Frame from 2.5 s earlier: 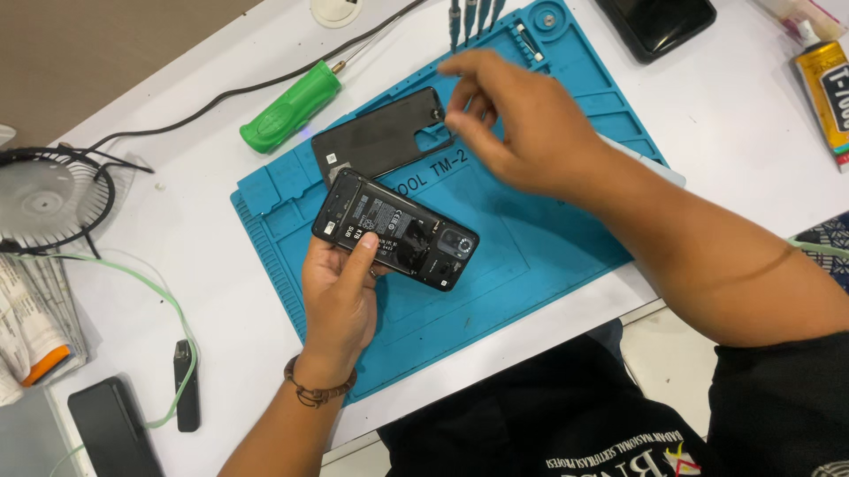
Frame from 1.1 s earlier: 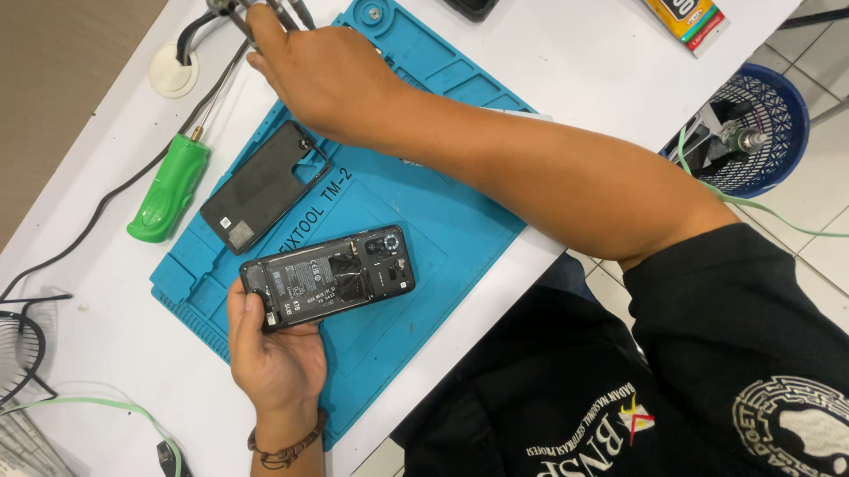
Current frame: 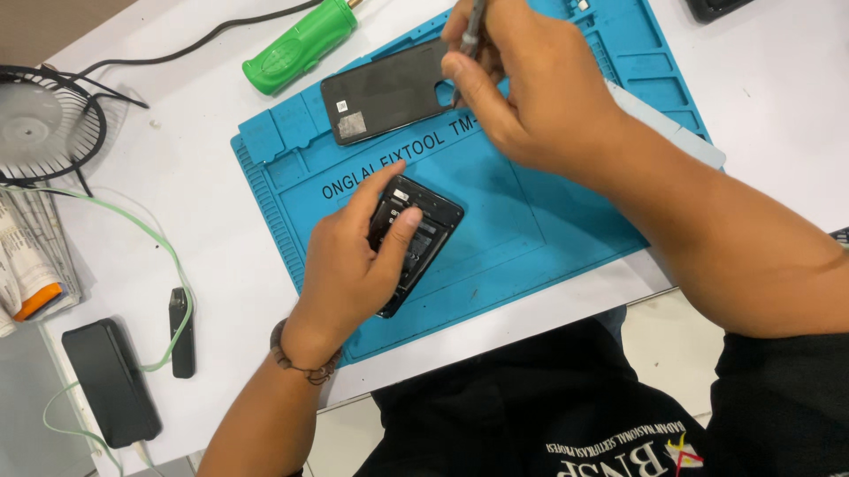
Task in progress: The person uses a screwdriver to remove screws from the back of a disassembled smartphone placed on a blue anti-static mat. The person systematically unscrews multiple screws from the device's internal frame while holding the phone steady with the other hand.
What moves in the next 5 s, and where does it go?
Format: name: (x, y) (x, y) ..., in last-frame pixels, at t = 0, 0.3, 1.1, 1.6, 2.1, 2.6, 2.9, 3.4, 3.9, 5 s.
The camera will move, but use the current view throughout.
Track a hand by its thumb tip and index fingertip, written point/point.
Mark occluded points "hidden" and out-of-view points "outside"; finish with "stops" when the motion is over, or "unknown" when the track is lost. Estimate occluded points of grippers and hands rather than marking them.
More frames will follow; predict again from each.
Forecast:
black smartphone with exposed battery: (409, 245) (419, 235) (413, 210) stops
gray precision screwdriver: (470, 42) (444, 74) (474, 109) (475, 114) (484, 137) (484, 139) (486, 135) (481, 140) (484, 139) (486, 128)
left hand: (412, 215)/(406, 168) (462, 264)/(432, 190) (435, 253)/(404, 160) (420, 249)/(385, 176) (421, 253)/(386, 177) (423, 255)/(386, 180) (423, 254)/(387, 181) (423, 254)/(388, 179) (423, 254)/(388, 177) (423, 254)/(384, 173)
right hand: (453, 60)/(456, 44) (426, 107)/(430, 89) (464, 138)/(461, 52) (466, 140)/(457, 65) (462, 155)/(476, 119) (477, 174)/(475, 134) (462, 141)/(487, 116) (486, 147)/(475, 122) (478, 150)/(481, 120) (456, 166)/(491, 100)

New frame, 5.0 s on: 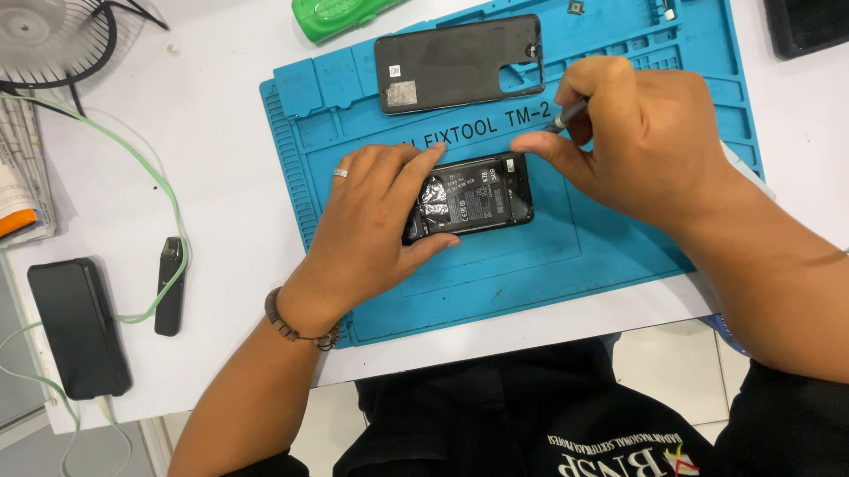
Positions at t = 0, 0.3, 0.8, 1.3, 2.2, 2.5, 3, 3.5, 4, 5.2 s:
gray precision screwdriver: (561, 122) (550, 138) (552, 133) (554, 128) (579, 114) (560, 133) (553, 135) (514, 209) (514, 232) (526, 225)
left hand: (457, 242)/(439, 149) (459, 243)/(439, 148) (458, 244)/(440, 149) (460, 239)/(440, 148) (466, 204)/(459, 179) (464, 204)/(455, 185) (452, 196)/(453, 200) (467, 220)/(467, 211) (473, 217)/(470, 217) (485, 212)/(490, 206)
right hand: (519, 157)/(573, 93) (554, 141)/(552, 121) (575, 148)/(551, 110) (544, 157)/(548, 106) (548, 132)/(624, 84) (533, 150)/(604, 101) (531, 152)/(599, 103) (476, 224)/(481, 200) (484, 208)/(492, 207) (491, 198)/(505, 205)

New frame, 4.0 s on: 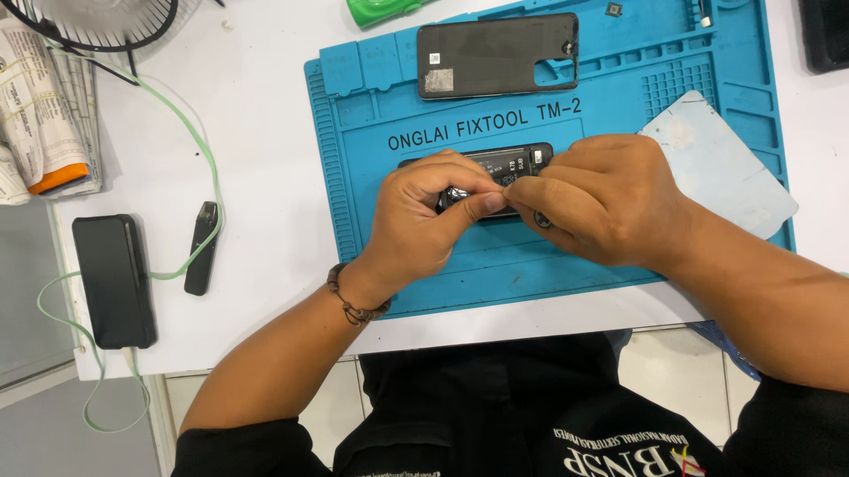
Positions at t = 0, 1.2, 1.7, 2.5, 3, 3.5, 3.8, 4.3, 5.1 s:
gray precision screwdriver: (541, 216) (553, 211) (578, 171) (671, 118) (721, 94) (637, 109) (608, 123) (591, 134) (566, 148)
black phone back cover: (497, 56) (497, 56) (504, 61) (493, 25) stops
left hand: (503, 198)/(500, 198) (516, 193)/(522, 188) (478, 109)/(464, 118) (473, 77)/(473, 77) (493, 84)/(487, 89) (469, 87)/(467, 84) (501, 240)/(501, 150) (501, 231)/(501, 156) (509, 228)/(515, 165)
right hand: (514, 191)/(521, 191) (521, 183)/(534, 191) (545, 145)/(559, 146) (630, 87)/(635, 60) (698, 61)/(687, 50) (638, 72)/(676, 48) (586, 108)/(624, 82) (572, 123)/(591, 107) (559, 156)/(562, 130)

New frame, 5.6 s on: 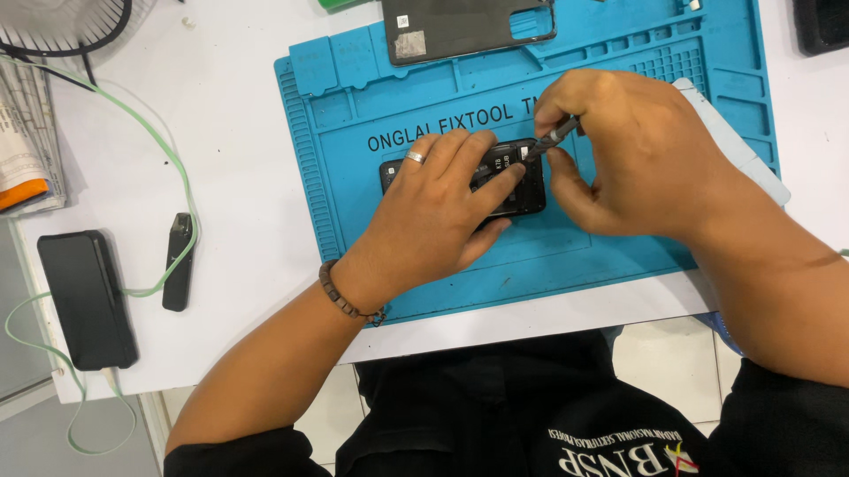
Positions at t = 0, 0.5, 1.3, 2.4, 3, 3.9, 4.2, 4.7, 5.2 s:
gray precision screwdriver: (556, 135) (559, 132) (564, 124) (561, 132) (565, 128) (555, 140) (571, 124) (579, 128) (602, 97)
left hand: (503, 220)/(516, 169) (506, 222)/(515, 167) (506, 222)/(516, 167) (507, 221)/(516, 168) (506, 218)/(514, 167) (507, 218)/(518, 164) (509, 223)/(514, 160) (512, 164)/(502, 168) (475, 79)/(468, 85)
right hand: (562, 148)/(548, 118) (561, 147)/(549, 117) (540, 136)/(567, 102) (564, 149)/(550, 118) (531, 154)/(554, 111) (549, 158)/(545, 114) (537, 131)/(564, 95) (559, 122)/(599, 93) (578, 85)/(623, 62)

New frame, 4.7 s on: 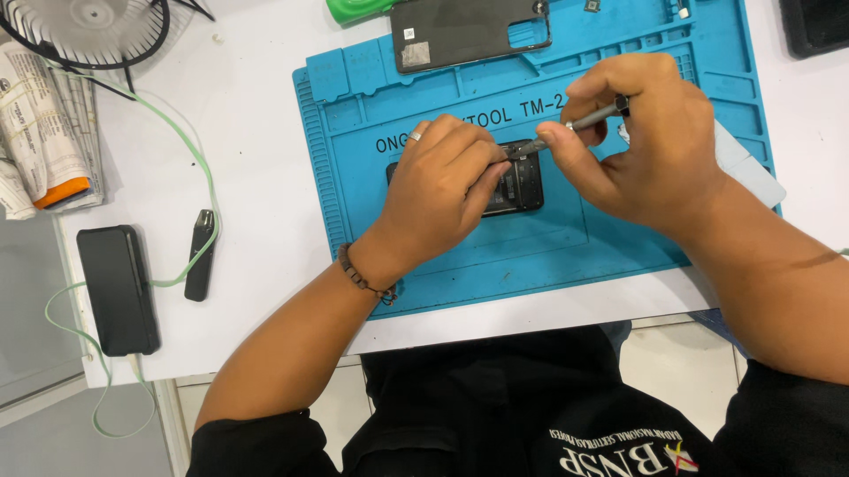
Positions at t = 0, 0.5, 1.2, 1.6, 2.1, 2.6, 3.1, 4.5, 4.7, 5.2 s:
gray precision screwdriver: (568, 127) (590, 99) (580, 123) (575, 122) (566, 140) (559, 139) (559, 145) (557, 139) stops
left hand: (506, 161)/(497, 166) (474, 86)/(468, 92) (502, 212)/(493, 139) (498, 220)/(503, 159) (500, 220)/(513, 166) (501, 219)/(510, 162) (502, 221)/(507, 163) (507, 214)/(526, 171) stops
right hand: (550, 123)/(585, 94) (568, 89)/(606, 66) (559, 113)/(581, 94) (553, 116)/(568, 99) (518, 148)/(573, 129) (538, 162)/(548, 118) (574, 163)/(555, 134) (552, 139)/(560, 126) (550, 152)/(558, 122) (557, 151)/(555, 123)

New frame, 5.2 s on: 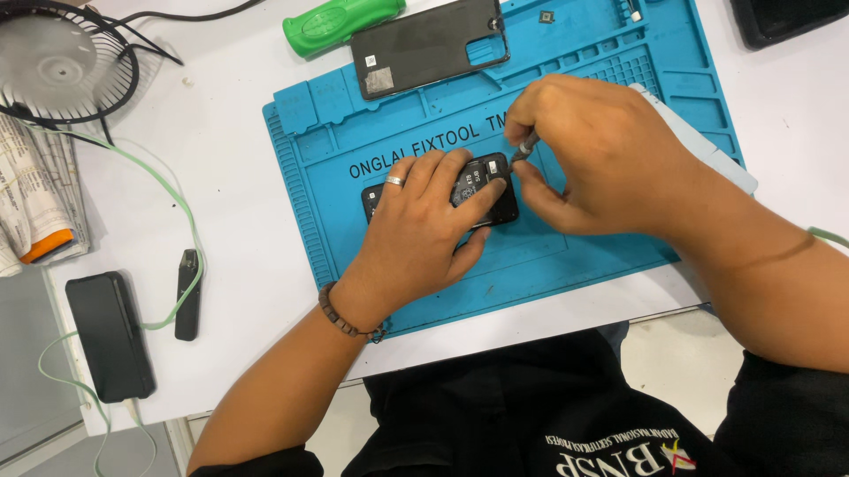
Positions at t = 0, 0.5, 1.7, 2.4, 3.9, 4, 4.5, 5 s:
gray precision screwdriver: (525, 147) (524, 150) (535, 142) (542, 143) (537, 141) (537, 141) (558, 115) (545, 124)
left hand: (484, 229)/(497, 183) (485, 229)/(498, 183) (486, 228)/(497, 185) (497, 205)/(480, 166) (496, 208)/(482, 170) (496, 205)/(482, 168) (455, 144)/(439, 159) (439, 101)/(437, 101)
right hand: (525, 164)/(519, 137) (523, 168)/(516, 139) (489, 166)/(535, 120) (514, 146)/(540, 120) (508, 146)/(534, 124) (512, 143)/(541, 117) (531, 109)/(573, 90) (513, 128)/(549, 98)

